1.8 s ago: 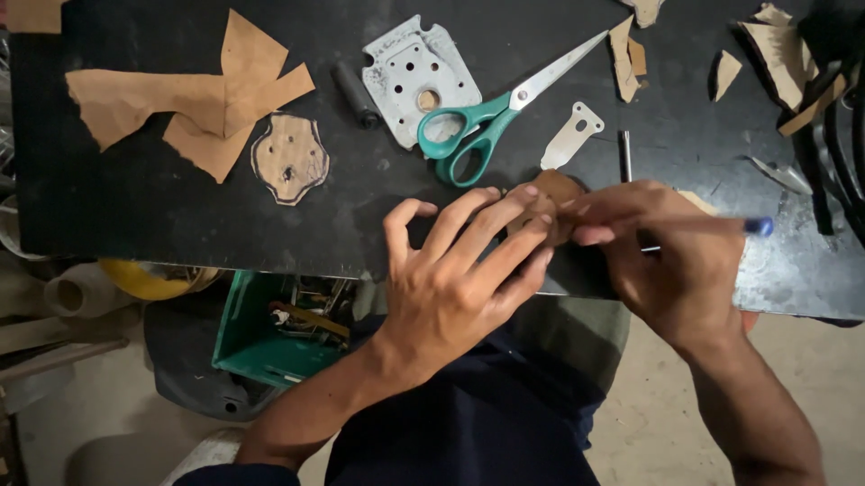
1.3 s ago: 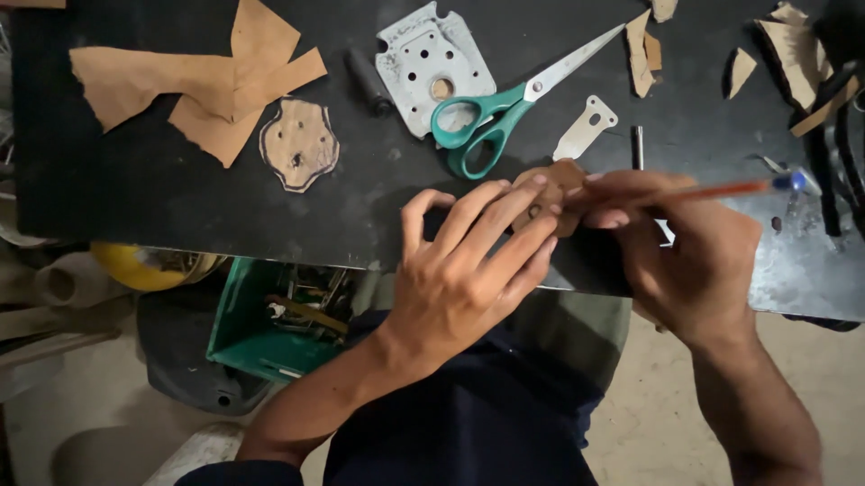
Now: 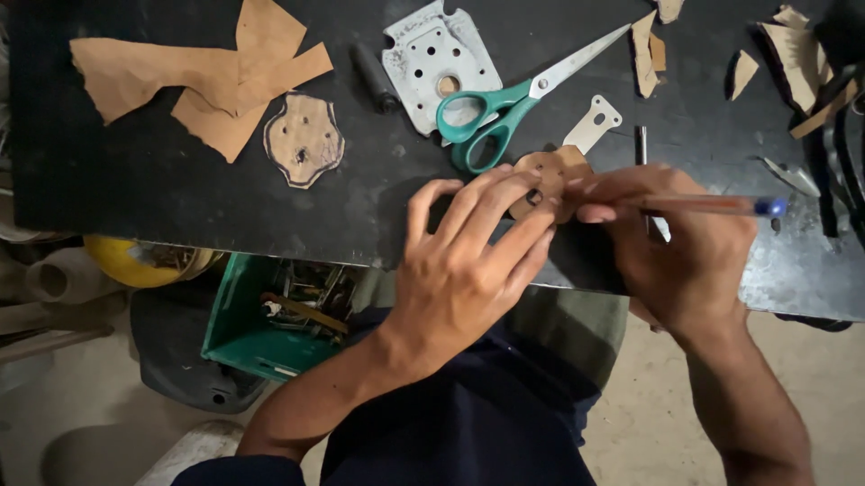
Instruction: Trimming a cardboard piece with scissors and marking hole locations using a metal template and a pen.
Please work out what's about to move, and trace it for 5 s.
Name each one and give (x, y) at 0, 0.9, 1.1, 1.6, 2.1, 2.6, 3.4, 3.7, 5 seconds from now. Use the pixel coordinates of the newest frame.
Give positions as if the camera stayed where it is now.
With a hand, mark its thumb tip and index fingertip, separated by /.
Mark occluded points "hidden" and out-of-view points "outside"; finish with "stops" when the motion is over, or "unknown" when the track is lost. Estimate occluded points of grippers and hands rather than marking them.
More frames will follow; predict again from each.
orange ballpoint pen with blue end: (676, 204) (678, 180) (680, 176) (667, 186) (675, 190) (700, 184) (691, 191) (693, 179) (704, 182)
left hand: (543, 220)/(550, 209) (516, 216)/(549, 212) (512, 219)/(550, 211) (522, 221)/(549, 214) (519, 219)/(550, 215) stops
right hand: (592, 185)/(595, 203) (587, 181)/(586, 191) (621, 191)/(586, 199) (617, 187)/(581, 207) (626, 188)/(583, 205) (617, 172)/(611, 192) (632, 186)/(595, 202) (626, 179)/(592, 191) (639, 183)/(608, 193)

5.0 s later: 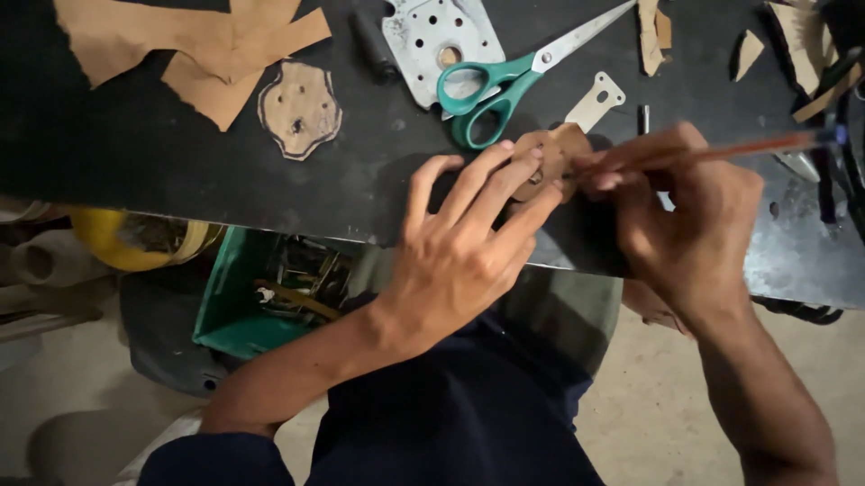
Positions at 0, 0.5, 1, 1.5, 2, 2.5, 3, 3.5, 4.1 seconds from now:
brown cardboard gasket cutout with holes: (551, 161) (561, 159) (582, 160) (549, 198) (602, 264) (619, 274) (614, 270) (618, 273) (625, 274)
orange ballpoint pen with blue end: (705, 154) outside (844, 111) stops
small steel scalpel blade: (797, 165) (797, 165) (797, 165) (792, 174) (622, 276) (621, 286) (618, 281) (634, 308) (617, 282)
left hand: (511, 200)/(555, 186) (512, 206)/(560, 193) (588, 159)/(600, 139) (540, 188)/(523, 176) (590, 266)/(591, 234) (599, 279)/(612, 255) (596, 280)/(609, 253) (595, 289)/(611, 265) (602, 292)/(617, 266)
right hand: (639, 161)/(608, 169) (804, 154)/(798, 119) (809, 181)/(817, 169) (811, 174)/(809, 173) (628, 282)/(657, 282) (619, 295)/(651, 293) (613, 288)/(646, 289) (617, 292)/(630, 319) (634, 288)/(633, 318)

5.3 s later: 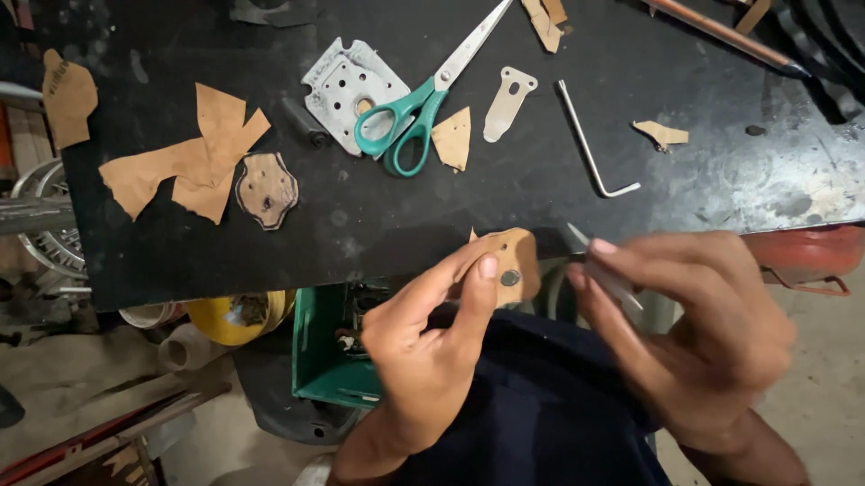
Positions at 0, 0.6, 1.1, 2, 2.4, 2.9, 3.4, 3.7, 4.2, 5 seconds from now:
brown cardboard gasket cutout with holes: (510, 266) (517, 259) (533, 257) (533, 255) (522, 243) (529, 246) (536, 251) (528, 240) (535, 248) (537, 247)
small steel scalpel blade: (604, 271) (560, 289) (556, 279) (548, 261) (528, 252) (540, 255) (552, 258) (537, 248) (556, 265) (546, 260)
left hand: (485, 269)/(485, 241) (499, 271)/(504, 248) (519, 277)/(523, 255) (522, 269)/(523, 251) (503, 265)/(506, 242) (512, 265)/(515, 243) (524, 267)/(526, 247) (510, 262)/(512, 239) (512, 273)/(518, 249) (512, 271)/(519, 252)
right hand: (572, 267)/(607, 250) (541, 296)/(550, 273) (556, 260)/(554, 294) (571, 258)/(555, 318) (535, 256)/(546, 261) (561, 243)/(550, 251) (572, 247)/(571, 310) (552, 245)/(556, 250) (598, 252)/(585, 327) (576, 250)/(561, 316)

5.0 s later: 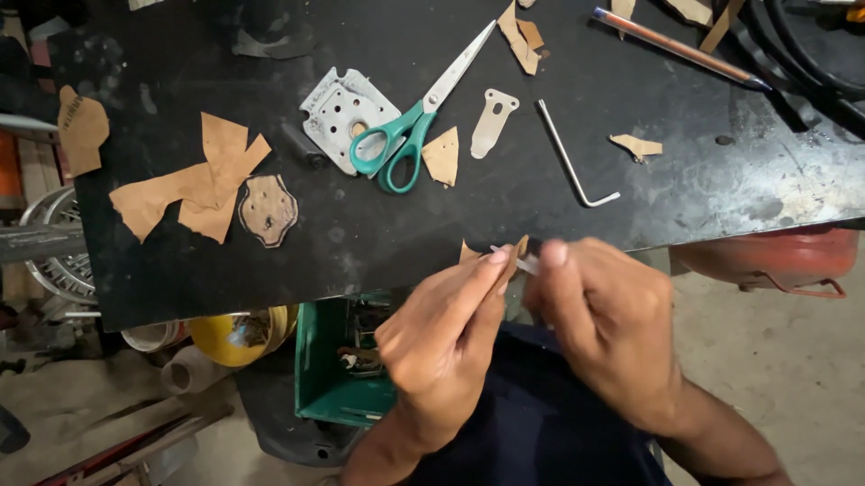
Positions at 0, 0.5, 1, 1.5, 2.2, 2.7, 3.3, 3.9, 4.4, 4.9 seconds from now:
brown cardboard gasket cutout with holes: (518, 254) (508, 249) (520, 258) (483, 249) (507, 271) (518, 279) (490, 251) (384, 245) (367, 254) (443, 238)
small steel scalpel blade: (527, 266) (510, 259) (529, 269) (522, 288) (597, 232) (577, 272) hidden hidden (698, 133) (698, 133)
pale wedge-shaped cardboard scrap with pinholes: (442, 157) (442, 157) (442, 157) (442, 157) (442, 157) (442, 157) (442, 157) (442, 157) (429, 170) (485, 215)
left hand: (496, 278)/(501, 259) (489, 268)/(487, 253) (498, 282)/(502, 258) (472, 251)/(464, 240) (468, 264)/(483, 259) (488, 274)/(497, 292) (448, 266)/(460, 267) (346, 267)/(353, 242) (327, 275)/(336, 255) (407, 248)/(408, 226)
right hand: (552, 255)/(545, 319) (515, 273)/(528, 257) (559, 254)/(540, 310) (546, 274)/(554, 307) (588, 251)/(586, 211) (537, 292)/(538, 294) (678, 164)/(672, 159) (656, 137)/(667, 112) (433, 199)/(410, 132) (621, 211)/(625, 154)

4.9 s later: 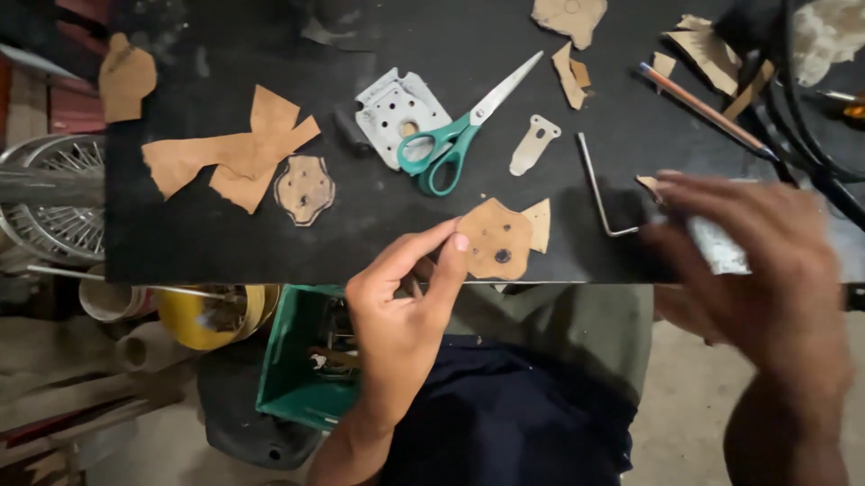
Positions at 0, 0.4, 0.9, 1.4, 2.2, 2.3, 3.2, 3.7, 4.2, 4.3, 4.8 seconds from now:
brown cardboard gasket cutout with holes: (493, 240) (542, 233) (534, 230) (528, 229) (524, 235) (524, 236) (527, 239) (535, 234) (524, 229) (523, 235) (551, 261)
orange ballpoint pen with blue end: (707, 112) (707, 112) (696, 113) (676, 168) (621, 178) (620, 179) (607, 189) (674, 78) (647, 89) stops
small steel scalpel blade: (718, 188) (718, 188) (718, 188) (718, 188) (718, 188) (718, 188) (718, 188) (715, 190) (713, 191) (692, 206) (567, 298)
left hand: (460, 244)/(460, 224) (515, 223)/(516, 215) (553, 266)/(510, 211) (547, 263)/(510, 186) (549, 266)/(508, 186) (550, 267)/(509, 187) (550, 268)/(514, 191) (545, 241)/(510, 171) (521, 230)/(516, 219) (508, 240)/(507, 223) (516, 290)/(512, 253)
right hand: (646, 244)/(660, 194) (741, 226)/(749, 206) (720, 131)/(726, 112) (590, 193)/(605, 173) (550, 208)/(581, 194) (551, 206)/(578, 195) (566, 213)/(563, 202) (659, 119)/(658, 107) (736, 190)/(710, 169) (740, 183)/(719, 189) (572, 312)/(595, 291)

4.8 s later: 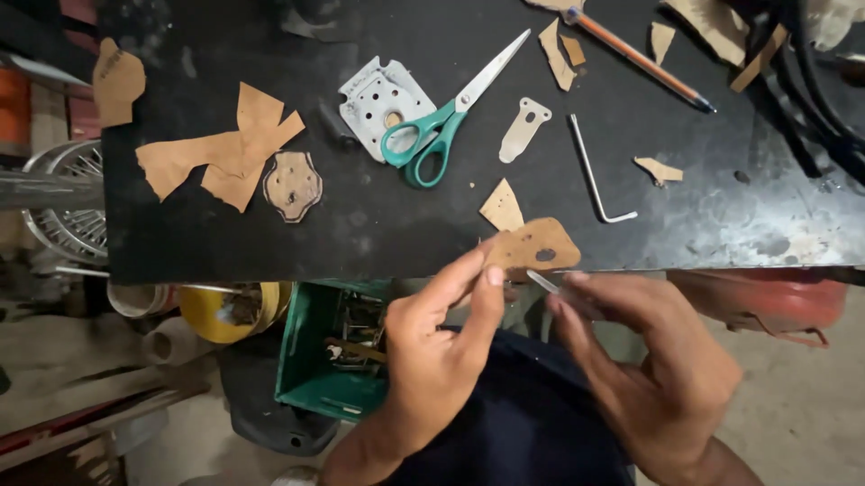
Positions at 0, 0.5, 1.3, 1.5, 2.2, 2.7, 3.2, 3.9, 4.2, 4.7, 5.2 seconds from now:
brown cardboard gasket cutout with holes: (532, 248) (550, 261) (549, 250) (557, 259) (540, 257) (534, 255) (527, 249) (512, 253) (517, 256) (521, 256) (514, 249)
small steel scalpel blade: (551, 286) (538, 283) (540, 276) (550, 314) (537, 281) (544, 285) (537, 300) (617, 243) (520, 275) stops
left hand: (496, 279)/(494, 241) (510, 291)/(515, 255) (514, 290)/(520, 257) (524, 298)/(535, 262) (507, 283)/(517, 260) (508, 276)/(514, 253) (498, 274)/(505, 249) (472, 274)/(461, 240) (480, 277)/(476, 254) (496, 287)/(496, 265) (500, 277)/(495, 261)
right hand: (556, 301)/(577, 279) (548, 302)/(570, 300) (543, 288)/(568, 271) (563, 288)/(561, 290) (546, 301)/(560, 286) (541, 289)/(544, 280) (529, 299)/(538, 274) (627, 257)/(639, 218) (535, 302)/(552, 291) (543, 284)/(547, 306) (518, 289)/(529, 288)

